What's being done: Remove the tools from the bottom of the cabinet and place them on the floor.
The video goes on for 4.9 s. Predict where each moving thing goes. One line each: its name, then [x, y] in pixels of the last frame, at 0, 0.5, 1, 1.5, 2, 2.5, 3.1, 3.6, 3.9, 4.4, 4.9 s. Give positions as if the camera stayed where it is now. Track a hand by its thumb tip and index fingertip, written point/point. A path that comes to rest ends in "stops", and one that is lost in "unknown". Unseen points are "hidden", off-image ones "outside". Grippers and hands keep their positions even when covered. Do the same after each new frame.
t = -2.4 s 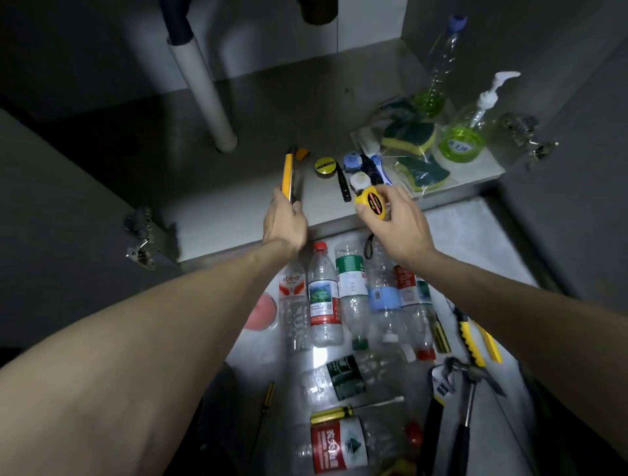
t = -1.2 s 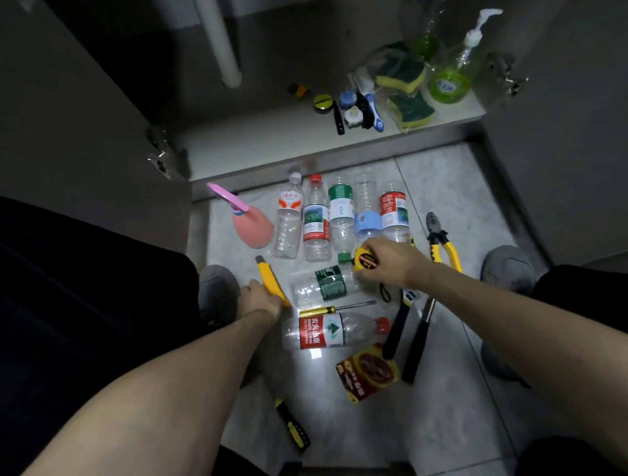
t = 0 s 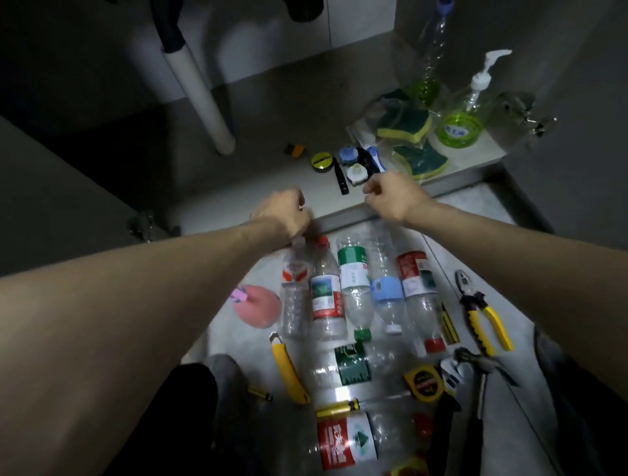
hex key set in orange holder: [294, 150] [298, 151] [294, 162] [315, 194] [383, 367] [409, 474] outside outside stops
yellow-labelled electrical tape roll: [322, 161] [319, 160] [315, 164] [400, 223] [491, 389] [486, 460] outside outside stops
left hand: [309, 205]/[300, 202] [296, 156]/[296, 140] [299, 168]/[290, 159] [318, 203]/[317, 197] [400, 390]/[384, 363] outside outside [380, 420]/[369, 424] [340, 306]/[333, 312] [334, 185]/[333, 178] [334, 171]/[328, 170]
right hand: [367, 197]/[362, 193] [319, 170]/[327, 154] [312, 169]/[329, 156] [389, 230]/[399, 216] [475, 401]/[495, 385] outside/[485, 444] outside [458, 409]/[470, 432] [419, 273]/[421, 284] [373, 175]/[362, 156] [359, 151]/[365, 153]

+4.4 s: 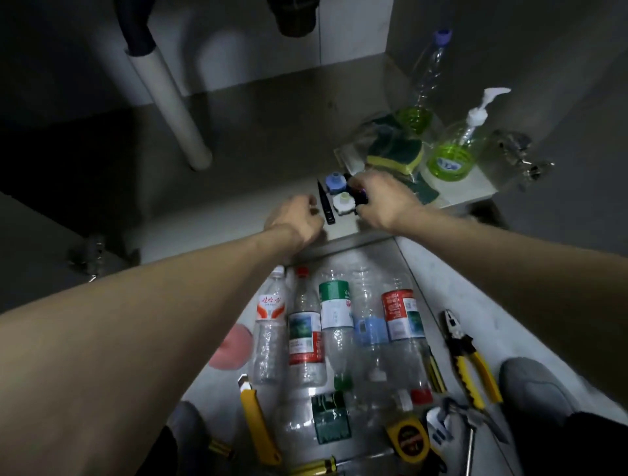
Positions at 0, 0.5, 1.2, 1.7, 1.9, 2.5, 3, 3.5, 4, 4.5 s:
black tweezers: [326, 203] [326, 203] [311, 221] [362, 383] [390, 473] outside outside outside outside outside
white tape spool: [343, 202] [343, 191] [416, 232] hidden hidden hidden hidden outside outside outside
left hand: [319, 215]/[318, 206] [319, 199]/[313, 196] [304, 237]/[300, 235] [369, 396]/[349, 407] outside outside outside outside [349, 462]/[339, 460] [312, 272]/[307, 271]
right hand: [362, 208]/[351, 185] [348, 180]/[353, 182] [433, 214]/[423, 222] [431, 381]/[453, 400] outside outside outside outside/[487, 468] [492, 458]/[482, 458] [409, 231]/[408, 235]

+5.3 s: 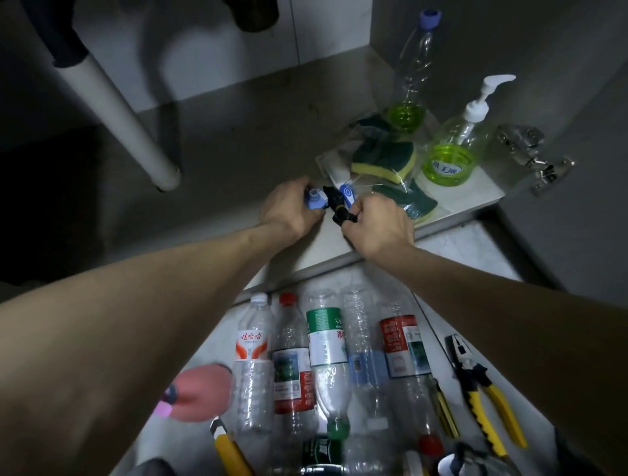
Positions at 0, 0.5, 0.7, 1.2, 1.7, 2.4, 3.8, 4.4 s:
blue tape spool: [316, 198] [334, 291] [386, 390] outside outside outside stops
black cord bundle: [339, 206] [407, 309] [472, 383] outside outside outside stops
blue and white brush: [344, 187] [344, 187] [344, 187] [344, 187] [344, 187] [344, 187] [340, 193] [366, 337]
green and yellow sponge in clear wrapper: [410, 201] [410, 201] [410, 201] [410, 201] [410, 201] [410, 201] [429, 231] [506, 328]
left hand: [321, 207]/[313, 196] [346, 301]/[327, 285] [399, 404]/[380, 384] outside outside outside [350, 207]/[336, 211] [370, 341]/[365, 373]
right hand: [349, 220]/[351, 214] [421, 338]/[435, 338] [504, 413]/[500, 408] outside outside [465, 461]/[460, 473] [442, 251]/[448, 231] [502, 361]/[528, 347]

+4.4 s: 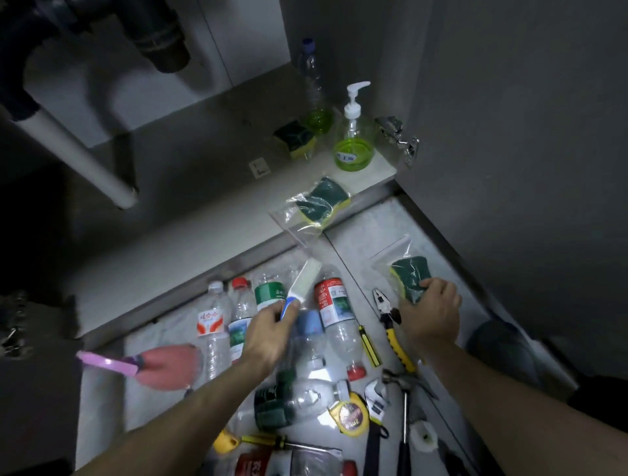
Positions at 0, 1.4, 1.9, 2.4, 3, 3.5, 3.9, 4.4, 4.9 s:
blue and white brush: [294, 297] [363, 263] stops
green and yellow sponge in clear wrapper: [322, 201] [337, 213] [332, 256] stops
green and yellow sponge in clear wrapper: [295, 137] [295, 137] [295, 137] [294, 142] [237, 290] [134, 451] [130, 471] outside outside
green soap pump bottle: [353, 145] [353, 145] [353, 145] [353, 147] [312, 227] [300, 379] [272, 438] outside outside
left hand: [294, 298]/[294, 323] [330, 224]/[331, 198] [307, 175]/[306, 168] [303, 152]/[297, 149] [249, 320]/[241, 308] [169, 475]/[160, 466] [171, 471]/[176, 463] [163, 464]/[165, 448] [198, 418]/[197, 431]
right hand: [406, 301]/[424, 287] [388, 219]/[385, 209] [370, 151]/[379, 125] [342, 105]/[349, 111] [296, 179]/[304, 191] [260, 355]/[271, 355] [228, 442]/[235, 454] outside outside/[269, 472]

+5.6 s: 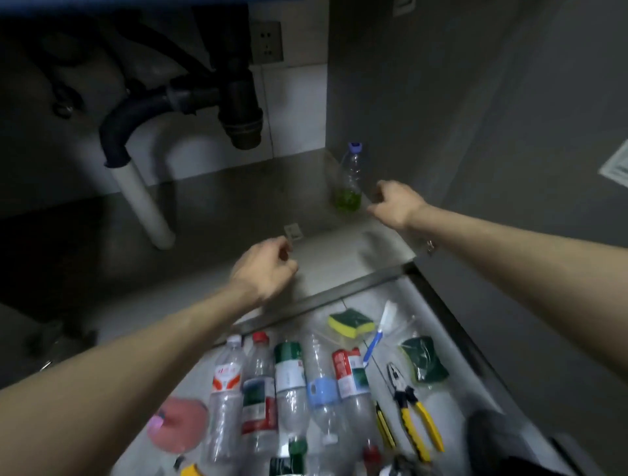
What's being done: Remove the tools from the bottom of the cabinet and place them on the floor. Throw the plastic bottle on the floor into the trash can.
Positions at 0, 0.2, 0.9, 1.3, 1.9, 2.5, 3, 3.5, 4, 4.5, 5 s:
blue-capped bottle of green liquid: [349, 180] [349, 180] [333, 204] [295, 294] outside [115, 444] [140, 398] [135, 411] stops
pink spray bottle: [177, 424] [177, 424] [177, 424] [177, 424] [177, 424] [175, 406] [184, 381] [182, 388] stops
white-capped bottle with dark green label: [291, 466] [291, 466] [291, 466] [291, 466] [291, 466] [291, 466] [291, 466] [291, 466] [291, 466] [289, 474] outside
left hand: [290, 262]/[292, 253] [305, 225]/[304, 216] [309, 233]/[303, 217] [308, 340]/[278, 293] outside [140, 453]/[95, 437] [169, 407]/[126, 393] [168, 448]/[164, 440] outside/[219, 473] [246, 423]/[223, 412] [235, 454]/[229, 436]
right hand: [368, 208]/[372, 202] [355, 165]/[362, 157] [327, 168]/[346, 175] [288, 247]/[312, 268] outside [145, 397]/[157, 381] [167, 365]/[175, 356] [232, 404]/[231, 382] outside/[331, 459] outside/[314, 453] outside/[307, 452]

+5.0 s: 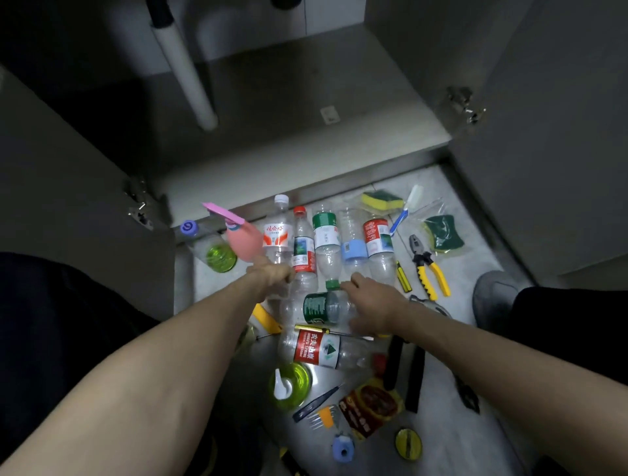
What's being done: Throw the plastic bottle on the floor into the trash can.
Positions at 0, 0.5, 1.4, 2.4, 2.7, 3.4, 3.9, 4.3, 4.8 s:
white-capped bottle with red and white label: [279, 243] [328, 110] hidden outside outside hidden hidden hidden hidden
white-capped bottle with dark green label: [324, 308] [406, 163] outside outside outside hidden hidden hidden hidden
red-capped bottle with landscape label: [303, 251] [303, 251] [303, 251] [303, 251] [303, 251] [303, 251] [303, 251] [302, 242] [286, 259]
green-capped bottle with green and white label: [327, 241] [327, 241] [327, 241] [327, 241] [327, 241] [327, 241] [327, 241] [326, 238] [316, 256]
left hand: [288, 283]/[281, 275] [350, 174]/[330, 149] outside outside outside [280, 217]/[265, 225] [306, 274]/[288, 267] [310, 256]/[293, 252] [301, 280]/[284, 277]
right hand: [350, 321]/[343, 287] [428, 185]/[446, 140] outside outside outside [356, 217]/[367, 225] [346, 290]/[350, 275] [325, 243]/[333, 226] [305, 273]/[325, 248]

